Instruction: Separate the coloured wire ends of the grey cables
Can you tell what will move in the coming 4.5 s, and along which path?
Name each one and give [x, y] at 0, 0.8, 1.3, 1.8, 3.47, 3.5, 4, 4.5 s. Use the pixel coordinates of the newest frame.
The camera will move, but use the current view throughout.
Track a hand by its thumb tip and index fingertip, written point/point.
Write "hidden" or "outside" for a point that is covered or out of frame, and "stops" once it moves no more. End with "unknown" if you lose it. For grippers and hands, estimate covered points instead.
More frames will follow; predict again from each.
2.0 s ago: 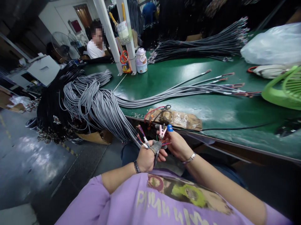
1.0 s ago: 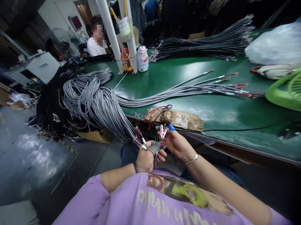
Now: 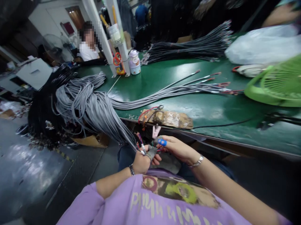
bunch of grey cables with coloured wire ends: [114, 125] [122, 124] [115, 127] [111, 126] [112, 123] stops
left hand: [157, 148]/[156, 153] [164, 153]/[158, 151] [165, 156]/[162, 162] [152, 148]/[153, 153] [156, 143]/[157, 149] stops
right hand: [157, 141]/[156, 144] [161, 149]/[160, 142] [157, 150]/[160, 153] [153, 146]/[156, 149] [160, 124]/[152, 132] stops

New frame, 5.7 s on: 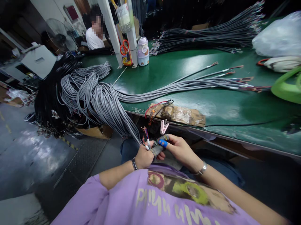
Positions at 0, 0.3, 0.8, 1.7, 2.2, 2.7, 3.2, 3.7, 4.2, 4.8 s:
left hand: [164, 145]/[162, 151] [160, 142]/[159, 147] [165, 139]/[163, 144] [163, 142]/[161, 147] [163, 138]/[162, 143] [165, 137]/[165, 143] [162, 138]/[161, 144] [165, 137]/[164, 142] [164, 139]/[162, 144] [170, 150]/[165, 154]
right hand: [159, 141]/[161, 146] [163, 140]/[161, 143] [171, 123]/[164, 132] [160, 137]/[162, 142] [170, 121]/[160, 130] [171, 120]/[158, 130] [167, 120]/[162, 127] unknown

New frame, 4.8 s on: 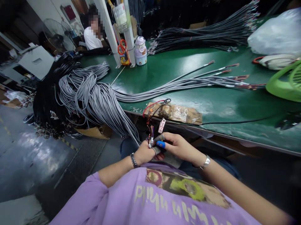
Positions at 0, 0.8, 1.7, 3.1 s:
left hand: [168, 149]/[163, 153] [161, 145]/[161, 148] [159, 143]/[159, 147] [156, 141]/[156, 145]
right hand: [159, 143]/[158, 144] [159, 137]/[159, 141] [156, 139]/[159, 143] [164, 134]/[165, 138]

